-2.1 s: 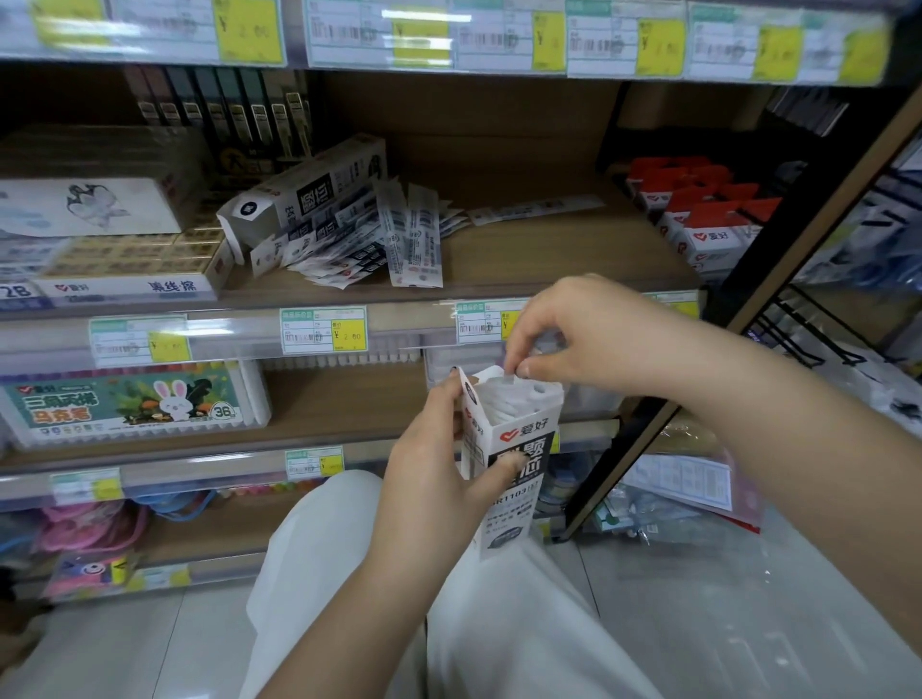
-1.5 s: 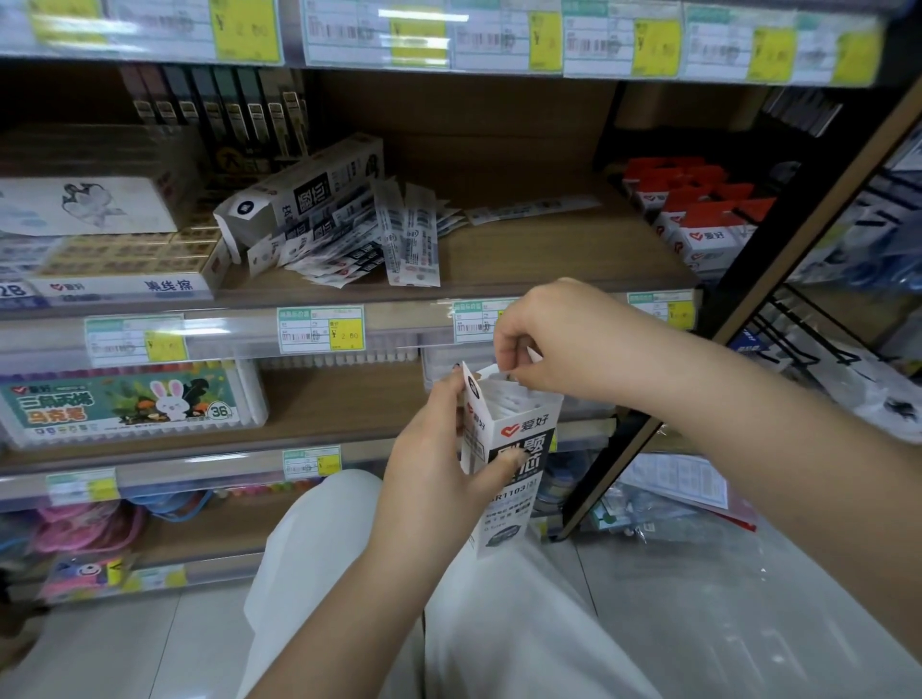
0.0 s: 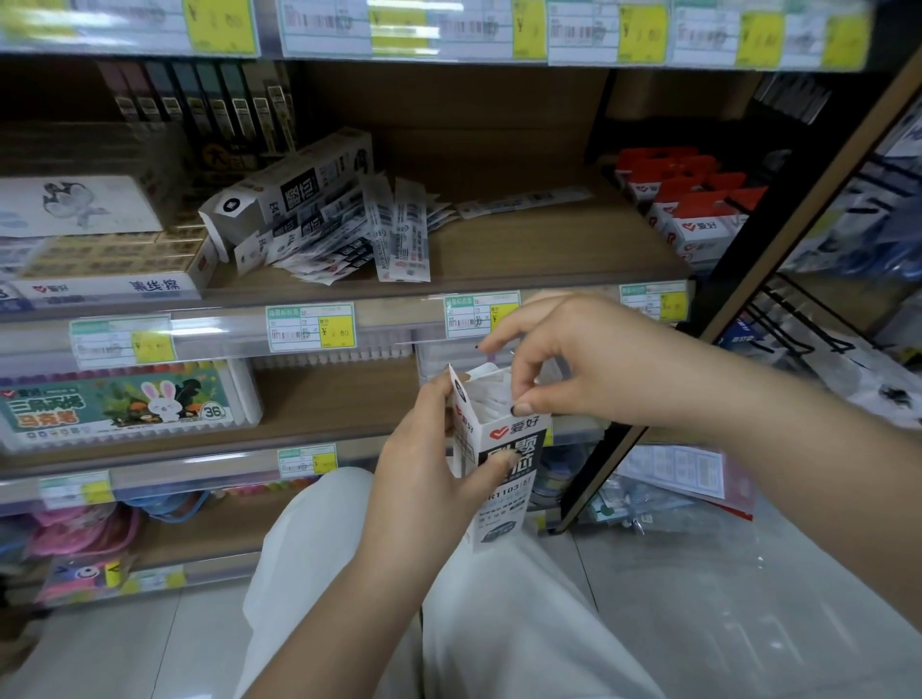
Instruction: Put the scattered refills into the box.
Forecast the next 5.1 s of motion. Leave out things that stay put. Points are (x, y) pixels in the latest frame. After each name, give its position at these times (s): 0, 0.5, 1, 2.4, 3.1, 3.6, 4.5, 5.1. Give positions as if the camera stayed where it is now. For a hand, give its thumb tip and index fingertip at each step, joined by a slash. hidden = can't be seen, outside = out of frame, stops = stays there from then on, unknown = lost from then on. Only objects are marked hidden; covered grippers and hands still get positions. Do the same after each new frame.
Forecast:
white and black refill box: (503, 460) (506, 457) (503, 426) (510, 437) (535, 463) stops
left hand: (510, 458)/(491, 381) (517, 454)/(493, 378) (509, 429)/(491, 350) (529, 446)/(494, 357) (544, 473)/(522, 383) (543, 476)/(519, 394) (549, 478)/(518, 388) (550, 480)/(519, 387)
right hand: (500, 408)/(520, 412) (504, 410)/(524, 416) (543, 229)/(538, 223) (554, 212)/(538, 210) (655, 137)/(638, 167) (594, 198)/(592, 183) (604, 244)/(602, 175) (590, 266)/(583, 221)

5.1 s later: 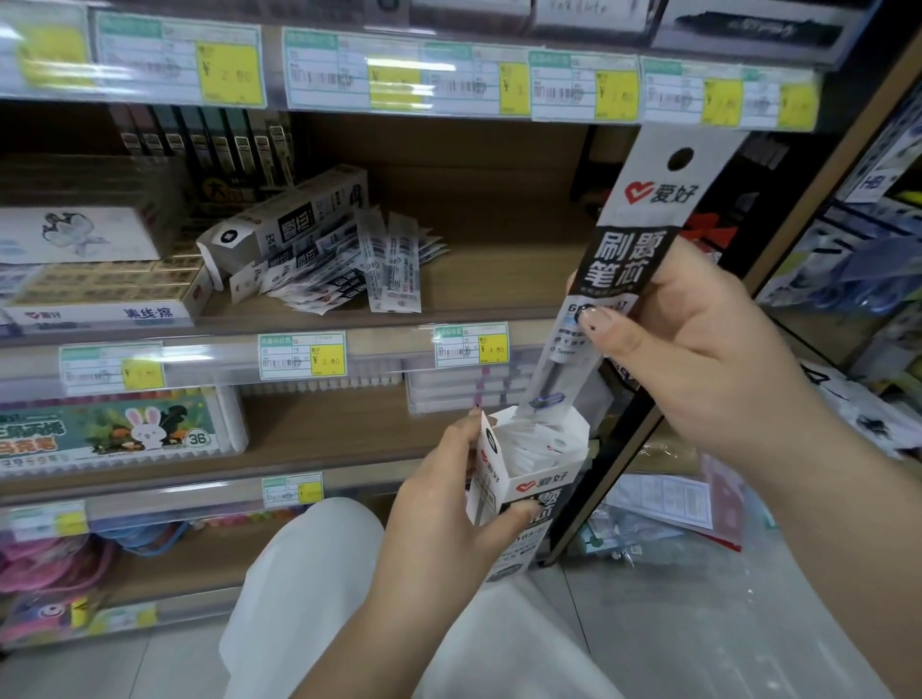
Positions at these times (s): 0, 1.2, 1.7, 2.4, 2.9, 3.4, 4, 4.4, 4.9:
white and black refill box: (526, 496) (525, 496) (524, 497) (523, 494) (518, 496) (510, 495) stops
flat pen refill packet: (615, 281) (540, 381) (531, 402) (525, 405) (526, 398) (506, 407) (499, 409) (493, 417) (485, 429)
left hand: (537, 510)/(506, 417) (537, 513)/(496, 417) (536, 510)/(499, 415) (532, 508)/(500, 414) (523, 508)/(506, 424) (523, 501)/(501, 416) (512, 498)/(489, 419) (522, 507)/(497, 427) (516, 500)/(489, 429)
right hand: (571, 304)/(562, 265) (518, 386)/(511, 384) (506, 411)/(524, 415) (511, 391)/(507, 392) (512, 403)/(526, 408) (500, 397)/(495, 402) (493, 403)/(507, 408) (507, 418)/(500, 452) (490, 410)/(465, 420)

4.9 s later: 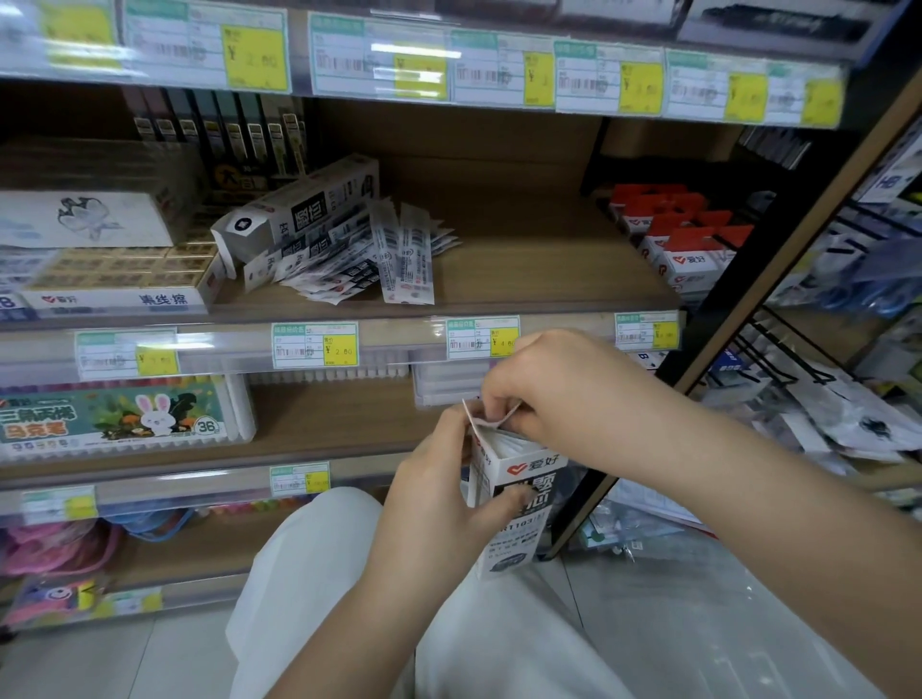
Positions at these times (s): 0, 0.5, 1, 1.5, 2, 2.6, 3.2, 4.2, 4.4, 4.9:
flat pen refill packet: (500, 421) (509, 403) (520, 394) (511, 390) (520, 397) (509, 413) (501, 402) (537, 423) (527, 421) (506, 413)
left hand: (528, 492)/(503, 421) (530, 488)/(508, 408) (527, 489)/(504, 407) (521, 484)/(505, 406) (518, 481)/(495, 404) (511, 483)/(496, 409) (511, 481)/(495, 409) (547, 501)/(523, 415) (542, 495)/(519, 417) (520, 490)/(499, 418)
right hand: (505, 402)/(480, 411) (512, 392)/(527, 402) (506, 375)/(512, 379) (505, 388)/(506, 392) (517, 372)/(506, 380) (516, 391)/(516, 407) (517, 383)/(498, 392) (563, 412)/(574, 429) (549, 411)/(570, 427) (505, 396)/(512, 402)

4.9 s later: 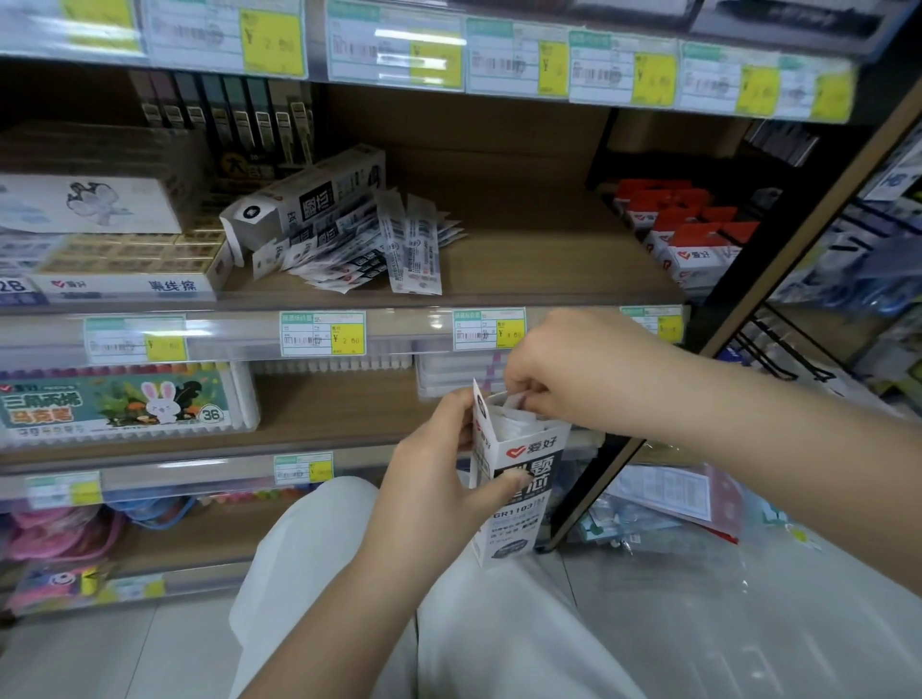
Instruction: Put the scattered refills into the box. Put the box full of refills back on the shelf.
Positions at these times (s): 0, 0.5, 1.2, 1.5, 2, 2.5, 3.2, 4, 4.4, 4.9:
flat pen refill packet: (513, 402) (529, 404) (519, 394) (517, 403) (505, 382) hidden hidden hidden hidden hidden
left hand: (525, 478)/(507, 406) (534, 479)/(519, 409) (527, 476)/(511, 408) (531, 473)/(510, 395) (510, 464)/(491, 391) (505, 384)/(517, 379) (533, 398)/(533, 415) (526, 404)/(539, 413) (532, 406)/(552, 414) (496, 384)/(523, 361)
right hand: (512, 385)/(518, 392) (543, 393)/(536, 410) (513, 382)/(521, 387) (511, 383)/(513, 398) (524, 381)/(493, 381) (509, 403)/(493, 363) (545, 413)/(514, 367) (567, 402)/(541, 362) (542, 411)/(518, 363) (522, 402)/(501, 368)

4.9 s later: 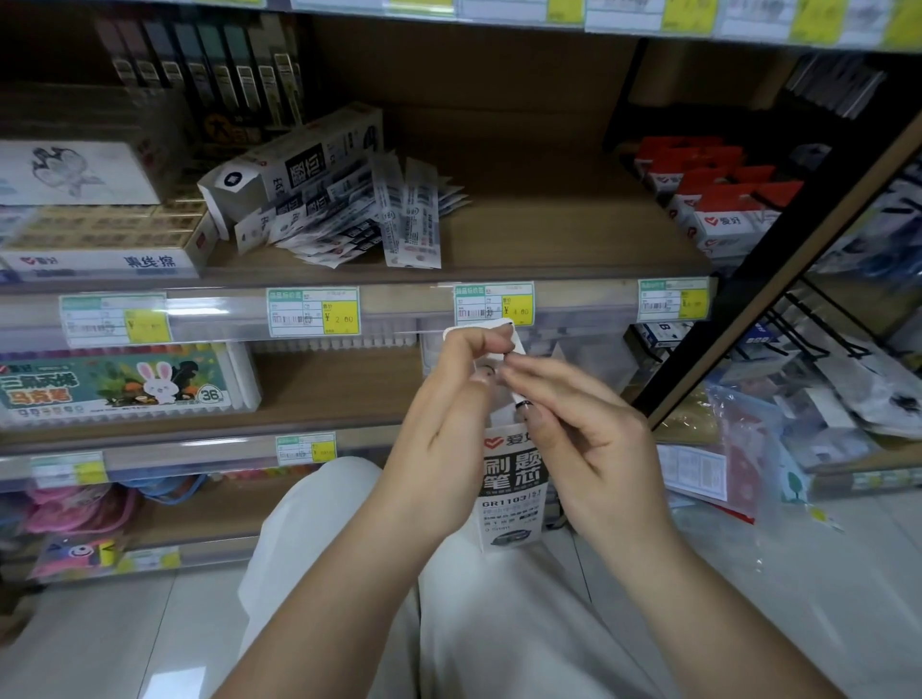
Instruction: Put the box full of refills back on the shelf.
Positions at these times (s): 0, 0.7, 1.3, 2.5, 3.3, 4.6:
left hand: (496, 371)/(527, 344) (476, 375)/(496, 352) (492, 380)/(510, 356) (524, 400)/(532, 375) (490, 396)/(454, 278) (487, 378)/(510, 362)
right hand: (526, 389)/(504, 351) (520, 395)/(489, 368) (510, 407)/(495, 388) (534, 422)/(504, 387) (518, 404)/(508, 331) (525, 398)/(514, 354)

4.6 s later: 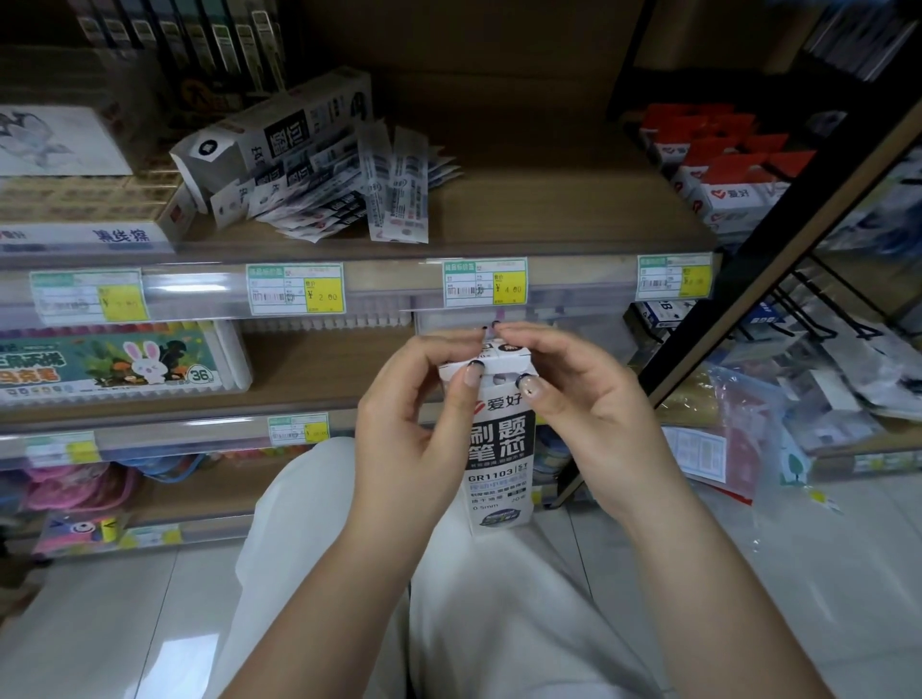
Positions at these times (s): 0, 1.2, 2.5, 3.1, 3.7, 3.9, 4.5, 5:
white and black refill box: (496, 434) (500, 439) (492, 430) (484, 426) (471, 425) stops
left hand: (471, 359)/(494, 341) (481, 374)/(490, 357) (484, 390)/(483, 335) (472, 381)/(468, 319) (446, 363)/(456, 347) (446, 365)/(451, 336) (451, 359)/(463, 348) (450, 356)/(453, 326)
right hand: (512, 380)/(500, 334) (520, 365)/(503, 355) (506, 352)/(491, 350) (502, 340)/(466, 322) (503, 350)/(473, 328) (504, 366)/(475, 335) (508, 360)/(483, 323) (510, 353)/(487, 314)

